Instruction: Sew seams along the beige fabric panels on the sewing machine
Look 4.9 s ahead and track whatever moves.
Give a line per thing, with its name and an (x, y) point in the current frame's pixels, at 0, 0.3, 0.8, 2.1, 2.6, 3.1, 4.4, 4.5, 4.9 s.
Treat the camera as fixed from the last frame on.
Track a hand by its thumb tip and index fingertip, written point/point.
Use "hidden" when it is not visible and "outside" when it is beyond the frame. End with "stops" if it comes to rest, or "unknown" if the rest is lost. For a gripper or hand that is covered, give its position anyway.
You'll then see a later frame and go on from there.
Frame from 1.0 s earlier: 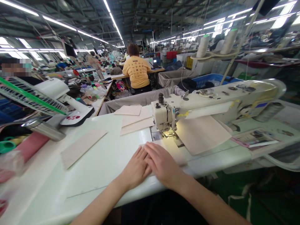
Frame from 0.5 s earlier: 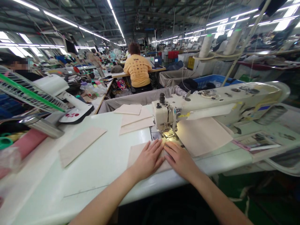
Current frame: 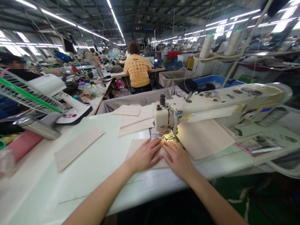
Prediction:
beige fabric panel: (150, 153) (150, 152) (147, 148) (139, 136) (131, 128) (136, 126) stops
beige fabric panel: (205, 138) (205, 138) (205, 138) (207, 134) (196, 140) (182, 176) (156, 162) (156, 161) (153, 160)
left hand: (162, 157)/(165, 144) (161, 156)/(164, 144) (161, 169)/(170, 160) (157, 144)/(160, 136) (152, 136)/(152, 134) (157, 180)/(166, 176) (140, 160)/(135, 168) (140, 160)/(135, 168) (136, 159)/(133, 166)
right hand: (165, 154)/(161, 146) (164, 153)/(160, 145) (172, 165)/(166, 158) (185, 142)/(186, 145) (192, 135)/(196, 140) (170, 202)/(167, 183) (170, 157)/(168, 156) (170, 157)/(167, 155) (167, 154)/(164, 152)

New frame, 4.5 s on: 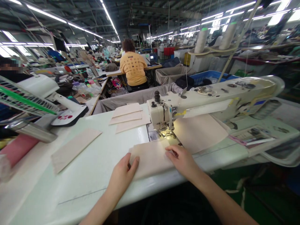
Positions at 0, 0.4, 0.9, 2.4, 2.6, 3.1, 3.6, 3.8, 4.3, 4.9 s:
beige fabric panel: (153, 158) (150, 157) (152, 159) (147, 152) (147, 152) (147, 150) (143, 143) (142, 137) (139, 133) (132, 138)
left hand: (138, 158)/(133, 165) (134, 157)/(131, 164) (135, 158)/(131, 165) (159, 152)/(161, 141) (159, 152)/(160, 140) (159, 155)/(162, 145) (158, 160)/(166, 152) (156, 151)/(163, 145) (155, 141)/(160, 135) (145, 145)/(149, 140)
right hand: (167, 153)/(165, 152) (165, 151)/(161, 149) (165, 153)/(162, 152) (164, 147)/(160, 145) (164, 147)/(160, 145) (166, 150)/(161, 149) (167, 154)/(163, 153) (164, 147)/(161, 148) (165, 147)/(160, 145) (168, 152)/(164, 150)

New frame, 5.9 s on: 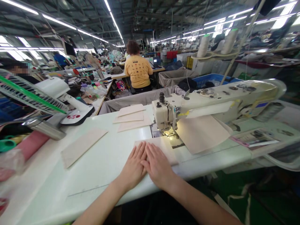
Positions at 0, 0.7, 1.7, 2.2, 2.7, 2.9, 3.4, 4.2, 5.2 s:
beige fabric panel: (157, 151) (152, 150) (146, 140) (143, 132) (139, 133) (137, 137) (125, 134) (130, 112) hidden
beige fabric panel: (129, 117) (129, 117) (129, 117) (129, 117) (129, 117) (129, 117) (126, 114) (122, 109) hidden
beige fabric panel: (131, 111) (131, 111) (131, 111) (131, 111) (131, 111) (131, 111) (127, 109) (120, 106) hidden
left hand: (148, 162)/(150, 147) (162, 152)/(164, 141) (161, 156)/(167, 148) (157, 140)/(163, 135) (156, 140)/(154, 130) (146, 143)/(151, 136) (117, 128)/(121, 126) (140, 124)/(139, 119) (103, 136)/(96, 138)
right hand: (144, 160)/(146, 146) (164, 152)/(162, 144) (168, 152)/(165, 148) (165, 148)/(163, 142) (166, 149)/(164, 145) (166, 149)/(164, 146) (166, 150)/(164, 147) (187, 140)/(185, 139) (191, 147)/(197, 154)

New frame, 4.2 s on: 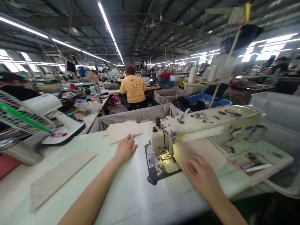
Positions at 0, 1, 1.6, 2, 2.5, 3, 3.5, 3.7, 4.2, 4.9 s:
beige fabric panel: (61, 176) (68, 170) hidden hidden hidden hidden hidden hidden hidden hidden
beige fabric panel: (199, 156) (199, 156) (199, 157) (195, 156) (176, 200) (155, 184) (152, 188) (151, 188) (152, 188) (151, 184)
left hand: (135, 146)/(134, 139) (91, 161)/(83, 164) (143, 164)/(144, 155) (147, 170)/(150, 163) outside/(171, 220) (136, 199)/(138, 202) (135, 186)/(134, 191) (135, 185)/(134, 189) (135, 183)/(135, 186) (160, 184)/(162, 168)
right hand: (185, 166)/(184, 164) (191, 174)/(197, 183) (192, 172)/(197, 177) (196, 164)/(202, 170) outside (170, 192)/(167, 191) (169, 181)/(165, 180) (168, 179)/(164, 180) stops

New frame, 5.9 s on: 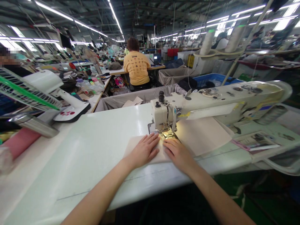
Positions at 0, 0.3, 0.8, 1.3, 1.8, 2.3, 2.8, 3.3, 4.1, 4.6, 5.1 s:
beige fabric panel: (148, 149) (144, 150) (144, 137) (141, 130) (136, 133) (139, 146) (158, 159) (150, 159) (148, 150) (143, 144) (141, 132)
left hand: (158, 149)/(160, 139) (164, 169)/(171, 160) (159, 152)/(165, 146) (156, 140)/(163, 135) (151, 141)/(152, 134) (120, 136)/(120, 121) (143, 163)/(149, 150) (158, 157)/(161, 146) (156, 149)/(160, 139) (160, 163)/(168, 155) (156, 142)/(163, 138)
right hand: (165, 149)/(161, 146) (173, 165)/(167, 160) (166, 148)/(164, 148) (165, 147)/(162, 143) (168, 152)/(165, 148) (169, 151)/(166, 149) (141, 166)/(140, 151) (166, 158)/(162, 149) (163, 153)/(160, 145) (169, 159)/(165, 154) (170, 143)/(168, 142)

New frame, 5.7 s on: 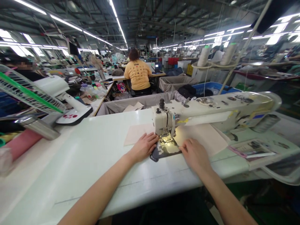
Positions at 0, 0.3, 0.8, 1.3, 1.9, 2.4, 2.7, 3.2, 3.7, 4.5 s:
beige fabric panel: (140, 134) (139, 134) (135, 125) stops
beige fabric panel: (202, 140) (200, 139) (195, 143) (160, 183) (154, 158) (154, 160) (155, 159) (154, 159) (148, 157) (144, 155)
left hand: (156, 145)/(161, 139) (156, 149)/(157, 139) (158, 154)/(162, 147) (135, 188)/(149, 181) (140, 158)/(137, 162) (138, 158)/(134, 164) (138, 158)/(134, 163) (152, 161)/(159, 148) (157, 160)/(160, 147) (158, 167)/(165, 158)
right hand: (182, 146)/(184, 150) (182, 145)/(186, 150) (183, 148)/(188, 154) outside/(160, 190) (169, 159)/(169, 145) (168, 158)/(164, 153) (169, 157)/(165, 153) (169, 161)/(165, 157) (163, 157)/(159, 150) (168, 165)/(164, 160)

